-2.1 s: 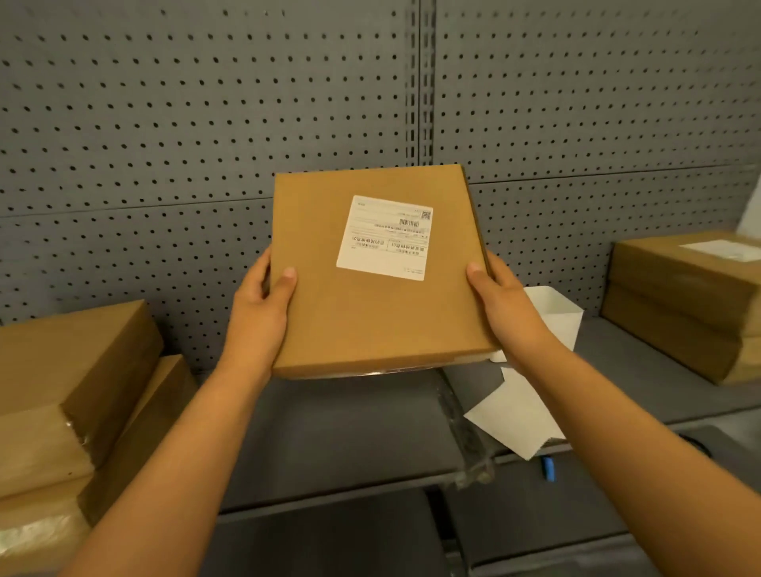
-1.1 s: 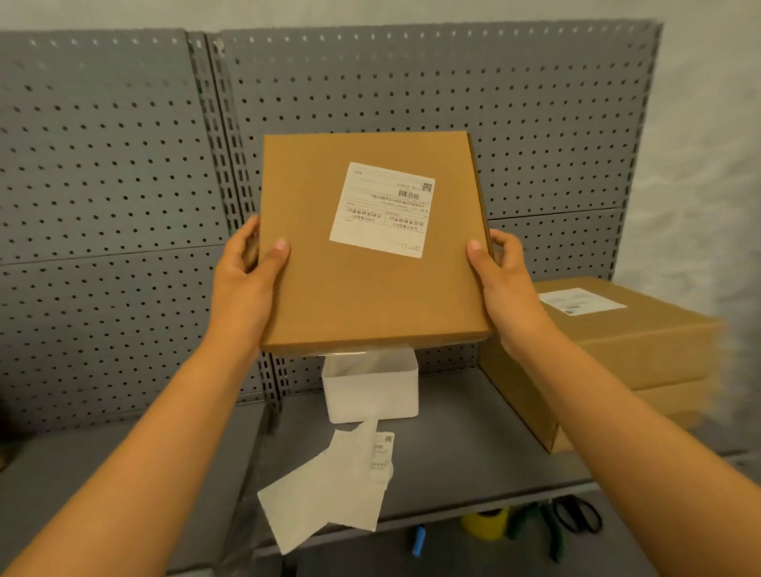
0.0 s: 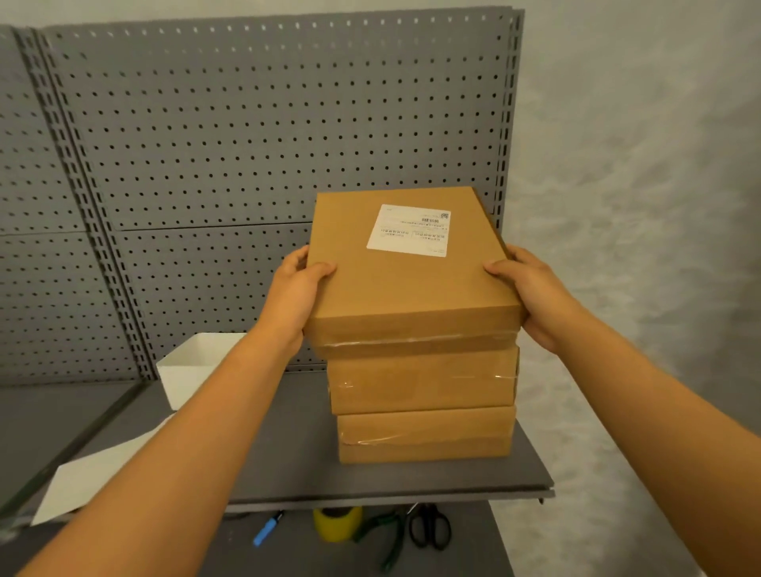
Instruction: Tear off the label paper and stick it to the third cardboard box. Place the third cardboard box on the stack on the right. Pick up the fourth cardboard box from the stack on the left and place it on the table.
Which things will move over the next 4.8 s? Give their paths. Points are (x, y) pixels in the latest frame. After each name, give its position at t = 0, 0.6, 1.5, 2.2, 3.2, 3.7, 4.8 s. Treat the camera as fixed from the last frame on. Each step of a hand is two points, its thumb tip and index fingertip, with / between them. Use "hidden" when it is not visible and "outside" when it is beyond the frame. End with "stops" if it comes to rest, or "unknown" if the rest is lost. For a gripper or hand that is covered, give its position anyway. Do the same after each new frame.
taped cardboard box with label: (413, 269) (414, 289) (421, 300) (452, 283) stops
left hand: (331, 260)/(321, 244) (339, 263)/(328, 250) (343, 267)/(339, 271) (157, 305)/(159, 271) outside outside outside
right hand: (484, 263)/(493, 246) (484, 263)/(493, 250) (486, 267)/(495, 268) (203, 307)/(202, 262) outside outside outside

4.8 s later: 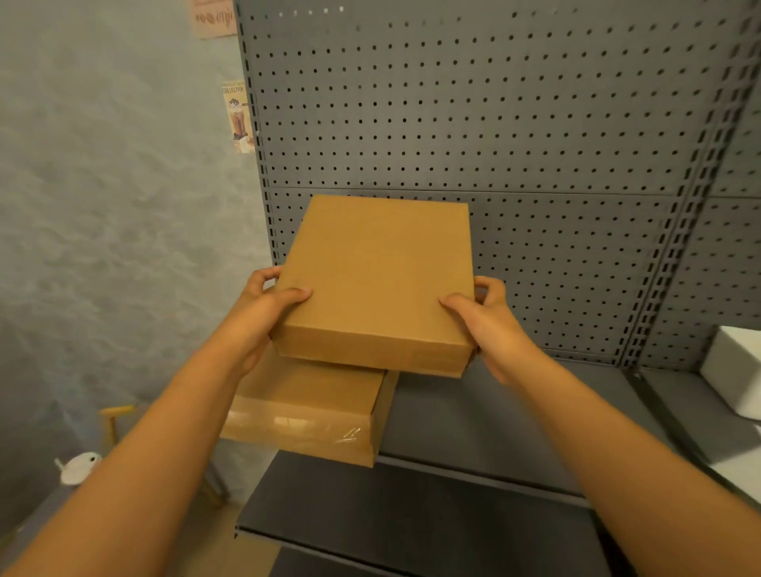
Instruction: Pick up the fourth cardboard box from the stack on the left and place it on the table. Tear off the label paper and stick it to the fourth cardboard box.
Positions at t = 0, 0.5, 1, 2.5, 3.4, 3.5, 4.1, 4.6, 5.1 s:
square cardboard box: (378, 283) (524, 299) (565, 386) (560, 392) stops
left hand: (308, 288)/(289, 270) (478, 294)/(442, 275) (528, 367)/(492, 359) outside outside/(754, 395) outside/(758, 396) outside/(759, 388) outside/(758, 386) outside/(744, 365)
right hand: (443, 291)/(467, 279) (615, 308)/(629, 296) (651, 380)/(663, 371) outside outside outside outside outside outside

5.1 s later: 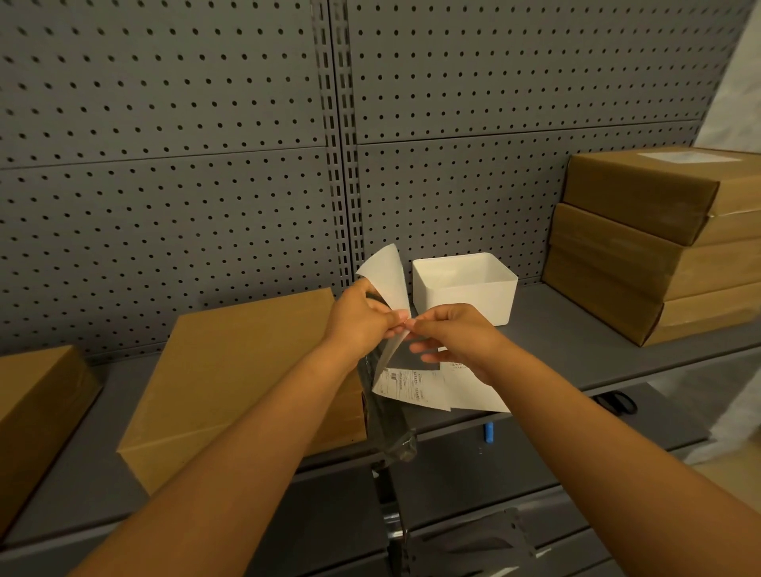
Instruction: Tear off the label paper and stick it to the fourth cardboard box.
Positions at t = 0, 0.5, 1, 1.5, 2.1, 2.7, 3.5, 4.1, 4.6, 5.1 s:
left hand: (405, 314)/(388, 300) (390, 309)/(383, 262) (393, 316)/(397, 307) (395, 318)/(397, 309) (388, 315)/(396, 307) (394, 316)/(398, 305) (395, 319)/(401, 310) (390, 319)/(400, 309) (392, 316)/(399, 305) (397, 324)/(401, 309)

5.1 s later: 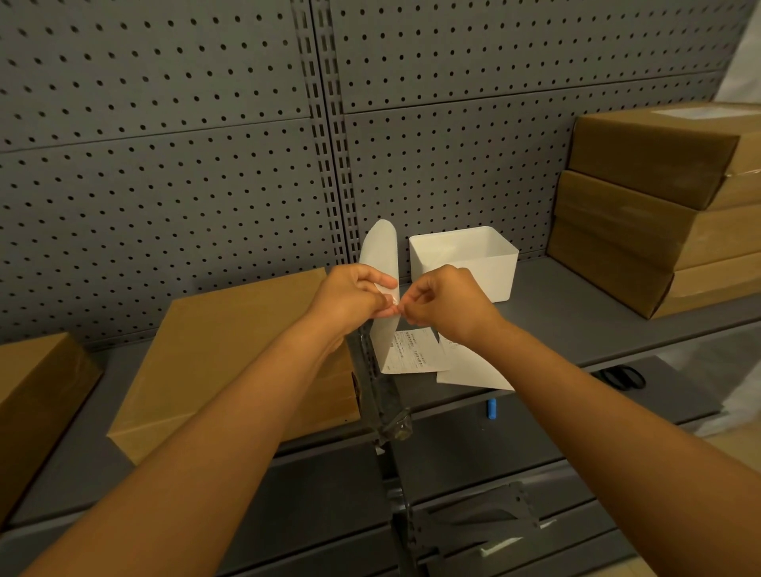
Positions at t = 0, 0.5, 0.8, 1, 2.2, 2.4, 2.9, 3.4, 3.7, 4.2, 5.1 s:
white label backing strip: (383, 297) (380, 296) (381, 292) (377, 292) (368, 303) (365, 310) (402, 340) (411, 348) stops
white printed shipping label: hidden hidden hidden (396, 294) (456, 290) (479, 292) (437, 280) (436, 306) (443, 251) (418, 254) (324, 284)
left hand: (388, 303)/(392, 287) (387, 298)/(389, 282) (389, 295)/(392, 281) (380, 298)/(383, 281) (306, 293)/(318, 281) (307, 288)/(319, 277) (407, 294)/(413, 285) (398, 313)/(414, 305) (392, 263)/(411, 264) (396, 288)/(399, 286) (261, 297)/(278, 305)
right hand: (402, 303)/(401, 308) (405, 295)/(401, 300) (403, 296)/(401, 299) (412, 294)/(409, 299) (507, 281)/(511, 291) (513, 279)/(514, 289) (467, 262)/(463, 268) (461, 269)/(456, 274) (480, 261)/(473, 264) (434, 238)/(418, 248) (346, 284)/(352, 295)

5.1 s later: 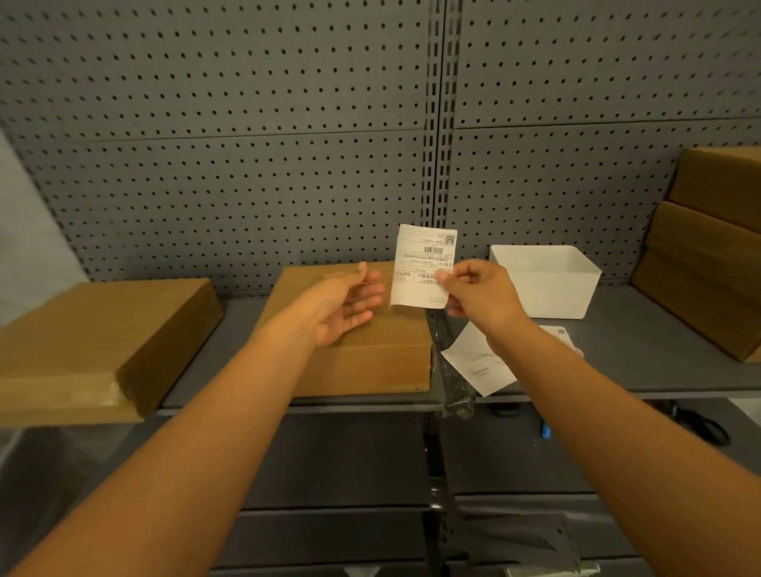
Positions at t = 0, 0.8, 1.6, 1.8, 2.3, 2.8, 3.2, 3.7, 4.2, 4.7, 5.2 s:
white printed shipping label: (423, 267) (336, 260) (348, 279) (349, 287) (350, 293) (351, 293) (351, 294) (352, 297) (346, 290) (349, 296) (349, 296)
left hand: (373, 268)/(383, 277) (304, 258)/(301, 256) (319, 277)/(305, 267) (321, 286)/(306, 275) (322, 288)/(308, 281) (322, 291)/(307, 283) (314, 287)/(308, 280) (321, 287)/(320, 295) (342, 292)/(345, 278) (298, 304)/(305, 297) (331, 319)/(340, 299)
right hand: (441, 270)/(445, 279) (359, 266)/(379, 262) (376, 281)/(384, 286) (377, 287)/(385, 291) (381, 291)/(384, 293) (382, 292)/(385, 292) (381, 289)/(395, 280) (378, 287)/(385, 285) (344, 295)/(351, 285) (390, 306)/(392, 301) (350, 323)/(353, 300)

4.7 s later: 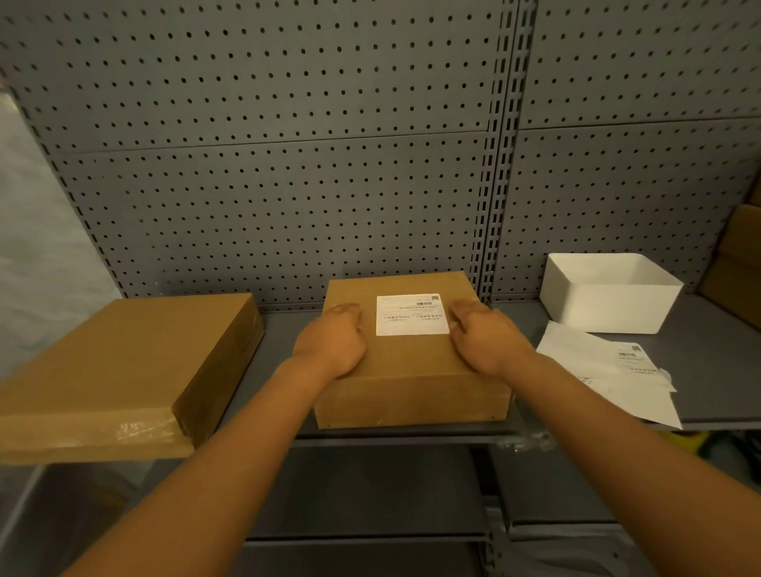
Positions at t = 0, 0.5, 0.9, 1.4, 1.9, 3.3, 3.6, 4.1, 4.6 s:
square cardboard box: (410, 350) (410, 350) (410, 350) (410, 350) (410, 350) (410, 350) (410, 350) (408, 348) (399, 326)
white printed shipping label: (411, 314) (411, 314) (411, 314) (411, 314) (411, 314) (411, 314) (411, 314) (411, 314) (405, 298)
left hand: (355, 323)/(358, 314) (398, 342)/(403, 318) (384, 334)/(386, 328) (386, 307)/(388, 300) (373, 299)/(378, 295) (380, 331)/(380, 307) (358, 326)/(352, 307) (342, 319)/(335, 323) (340, 314)/(320, 304)
right hand: (455, 324)/(454, 318) (420, 346)/(416, 319) (433, 341)/(430, 338) (428, 310)/(429, 309) (427, 302)/(430, 307) (439, 329)/(434, 307) (465, 325)/(461, 307) (468, 315)/(480, 315) (467, 308)/(479, 292)

